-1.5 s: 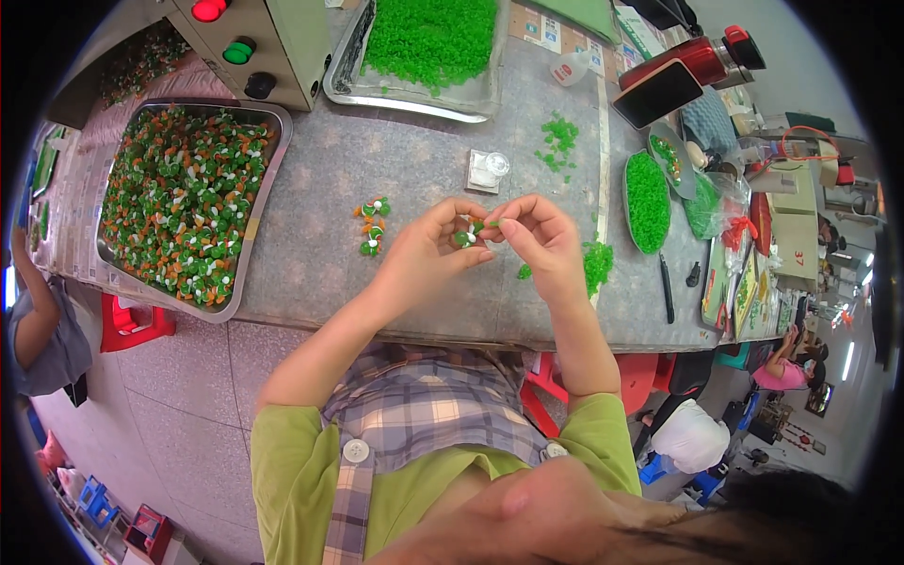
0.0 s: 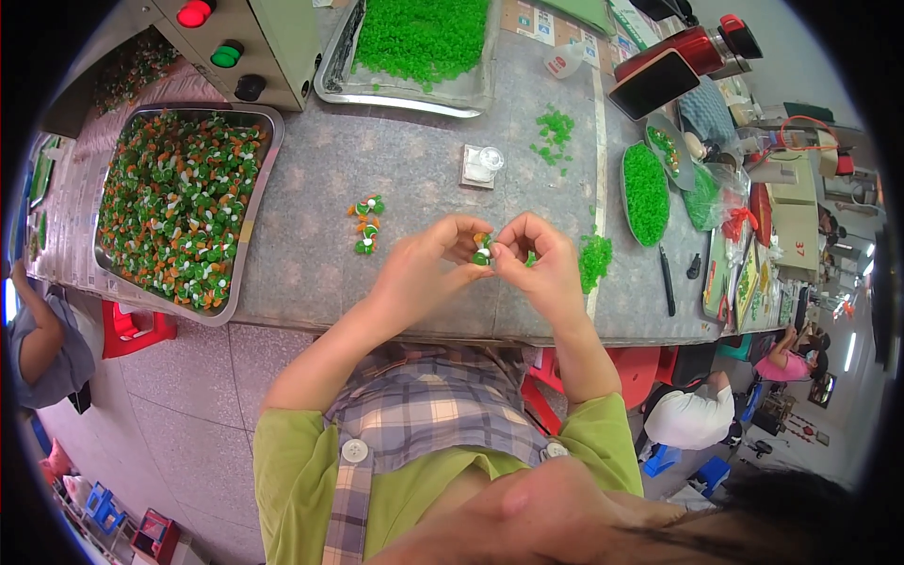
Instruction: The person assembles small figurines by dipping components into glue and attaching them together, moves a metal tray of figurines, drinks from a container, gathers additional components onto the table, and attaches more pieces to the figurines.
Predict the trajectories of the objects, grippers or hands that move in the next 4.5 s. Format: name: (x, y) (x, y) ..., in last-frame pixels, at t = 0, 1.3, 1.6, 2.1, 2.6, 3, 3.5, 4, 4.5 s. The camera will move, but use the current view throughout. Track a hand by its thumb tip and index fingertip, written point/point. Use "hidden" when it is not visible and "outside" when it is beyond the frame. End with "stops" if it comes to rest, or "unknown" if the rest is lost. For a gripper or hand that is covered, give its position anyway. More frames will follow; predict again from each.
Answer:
green, white and orange figurine: (483, 249) (466, 232) (477, 233) (465, 221) (453, 208) (461, 211) (470, 220) (475, 222) (168, 173)
tiny green plastic piece: hidden (565, 173) (555, 170) (488, 236) (503, 165) (505, 165) (480, 216) hidden hidden
left hand: (487, 269)/(483, 228) (456, 224)/(464, 211) (466, 235)/(470, 226) (476, 244)/(478, 231) (451, 209)/(453, 178) (465, 227)/(463, 180) (476, 244)/(471, 191) (479, 245)/(473, 194) (184, 163)/(158, 150)
right hand: (495, 246)/(503, 243) (573, 171)/(572, 166) (563, 176)/(565, 172) (499, 232)/(500, 230) (513, 162)/(515, 165) (515, 167)/(517, 169) (486, 222)/(490, 216) (493, 224)/(494, 220) (548, 242)/(552, 238)

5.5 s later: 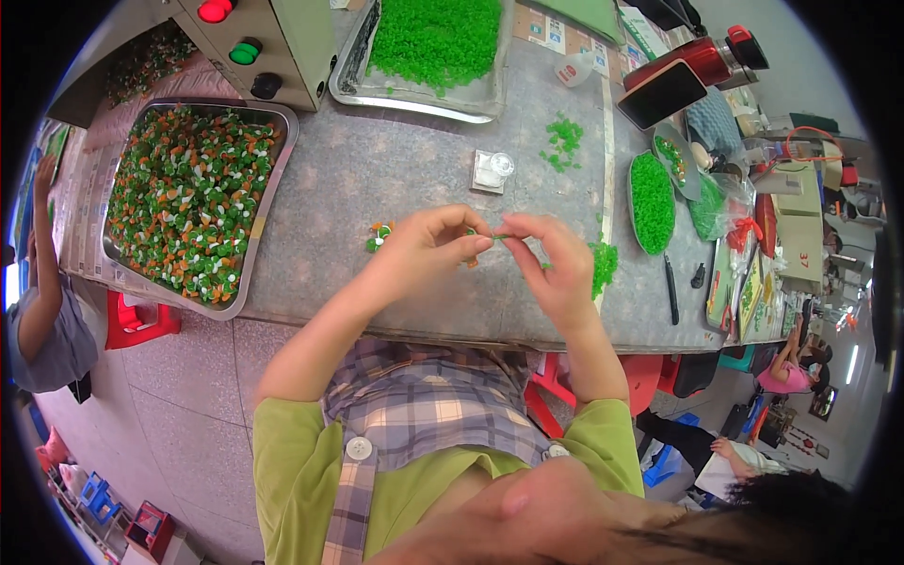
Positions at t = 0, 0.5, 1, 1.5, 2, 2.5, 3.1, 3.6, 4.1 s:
green, white and orange figurine: (470, 243) (474, 236) (476, 236) (478, 237) (492, 248) (491, 249) (485, 245) (486, 252) (488, 256)
tiny green plastic piece: (496, 234) (496, 239) (511, 163) (519, 208) (517, 237) (515, 246) (513, 256) (502, 251) hidden
left hand: (490, 241)/(484, 243) (490, 243)/(487, 234) (470, 274)/(471, 253) (475, 248)/(472, 231) (497, 258)/(505, 236) (485, 262)/(486, 217) (485, 264)/(491, 226) (492, 274)/(490, 231) (496, 278)/(491, 233)
right hand: (512, 238)/(511, 214) (508, 233)/(503, 231) (521, 165)/(527, 165) (530, 205)/(530, 199) (524, 241)/(525, 233) (513, 244)/(511, 241) (521, 255)/(524, 247) (510, 252)/(514, 246) (501, 253)/(505, 250)

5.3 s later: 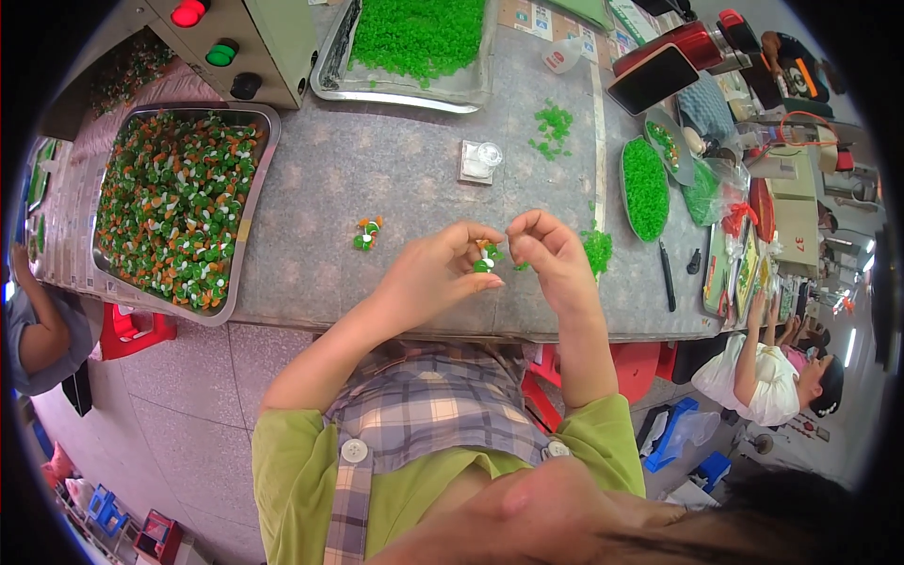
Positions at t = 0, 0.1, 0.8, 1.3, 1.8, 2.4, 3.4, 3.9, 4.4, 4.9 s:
green, white and orange figurine: (486, 256) (488, 256) (494, 252) (456, 222) (486, 253) (477, 243) (463, 213) (468, 225) (475, 229) (480, 235)
tiny green plastic piece: hidden hidden hidden (554, 158) (501, 223) hidden (507, 183) (482, 225) hidden hidden
left hand: (496, 284)/(494, 238) (495, 283)/(496, 239) (485, 252)/(495, 229) (449, 223)/(463, 212) (486, 237)/(490, 238) (472, 235)/(476, 226) (467, 229)/(467, 183) (479, 245)/(470, 199) (493, 251)/(475, 206) (489, 259)/(484, 209)
right hand: (516, 239)/(514, 237) (509, 239)/(503, 236) (511, 253)/(511, 241) (564, 158)/(565, 156) (511, 221)/(511, 215) (499, 222)/(499, 220) (518, 182)/(515, 185) (492, 228)/(491, 224) (494, 230)/(495, 230) (500, 234)/(501, 236)

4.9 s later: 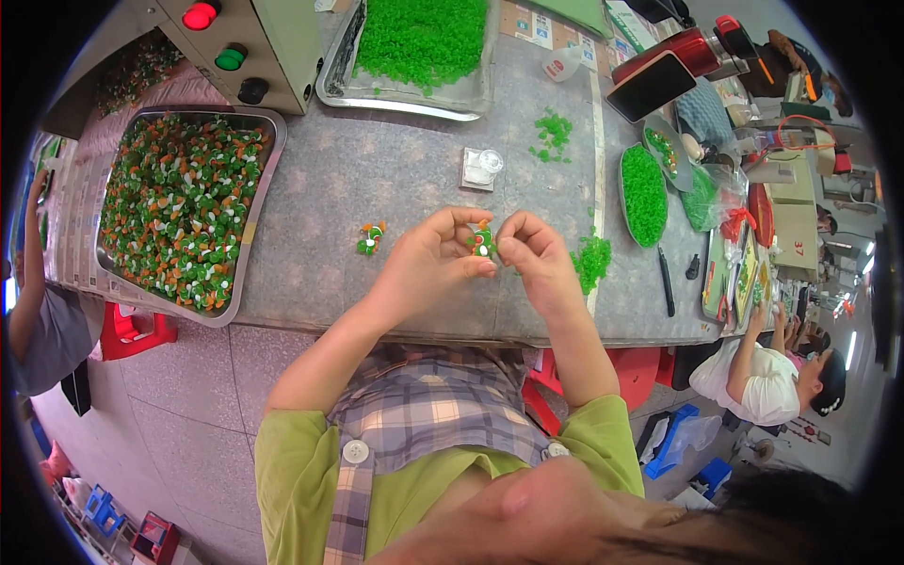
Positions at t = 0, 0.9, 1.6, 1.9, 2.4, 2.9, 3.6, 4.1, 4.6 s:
green, white and orange figurine: (482, 240) (488, 243) (493, 250) stops
left hand: (491, 263)/(485, 215) (469, 249)/(476, 225) (478, 242)/(480, 234) (485, 251)/(484, 235) stops
right hand: (502, 239)/(503, 241) (516, 241)/(505, 248) (502, 262)/(507, 249) stops

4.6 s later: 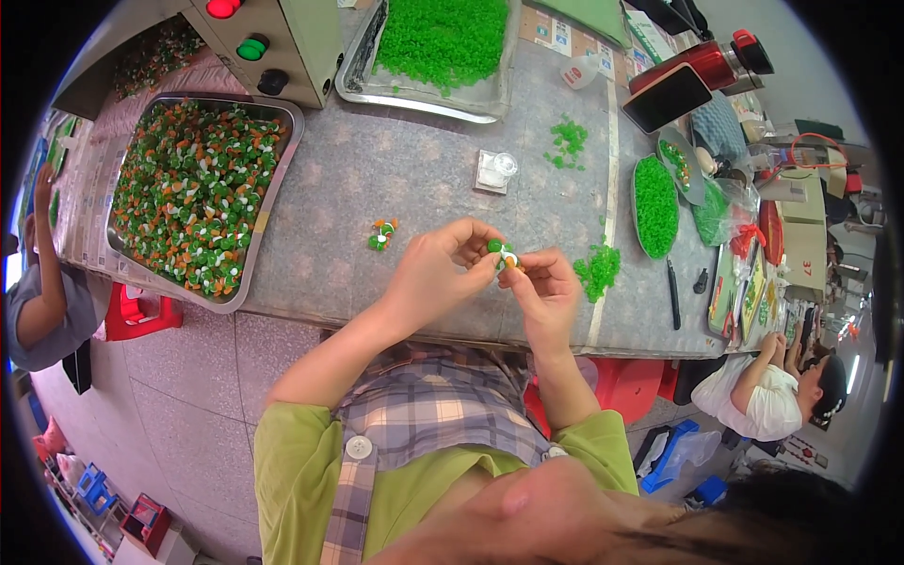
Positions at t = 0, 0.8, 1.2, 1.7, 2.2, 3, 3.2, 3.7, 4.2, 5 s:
green, white and orange figurine: (503, 256) (171, 180) hidden hidden hidden hidden hidden hidden hidden hidden
green, white and orange figurine: (383, 234) (383, 234) (383, 234) (407, 221) (430, 224) (469, 229) (454, 215) (447, 211) (464, 232) (475, 242)
tiny green plastic piece: hidden hidden hidden hidden (486, 243) (528, 186) (520, 168) (519, 167) (493, 222) hidden
left hand: (494, 260)/(497, 242) (182, 162)/(174, 158) (344, 195)/(339, 177) (416, 228)/(414, 209) (479, 249)/(485, 251) (469, 238)/(476, 222) (450, 225)/(462, 199) (450, 226)/(452, 186) (470, 248)/(472, 205) (481, 262)/(479, 216)
right hand: (513, 270)/(518, 260) (567, 251)/(565, 243) (570, 257)/(573, 254) (529, 270)/(538, 265) (491, 246)/(492, 240) (531, 187)/(532, 188) (526, 171)/(530, 172) (525, 171)/(533, 168) (500, 225)/(505, 220) (490, 240)/(497, 238)

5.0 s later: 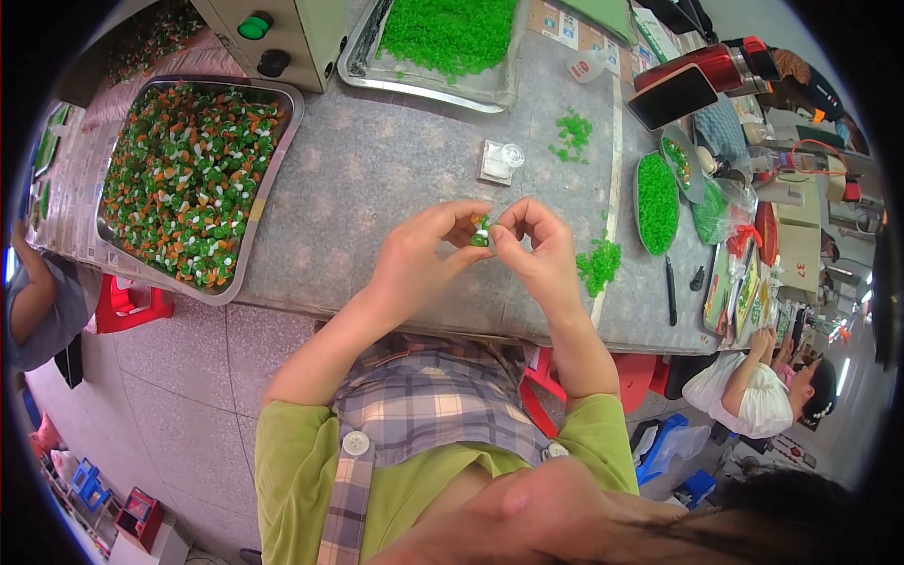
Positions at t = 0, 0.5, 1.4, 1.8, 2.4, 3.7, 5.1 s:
green, white and orange figurine: (480, 232) (485, 236) (494, 234) (490, 240) (495, 240) (463, 217) (480, 232)
left hand: (486, 252)/(485, 206) (487, 254)/(489, 210) (494, 249)/(494, 213) (498, 262)/(491, 216) (499, 262)/(496, 220) (472, 238)/(469, 197) (483, 251)/(482, 206)
right hand: (494, 230)/(501, 229) (498, 237)/(510, 237) (504, 224)/(512, 234) (504, 240)/(517, 242) (510, 239)/(514, 242) (540, 166)/(545, 164) (495, 234)/(504, 230)

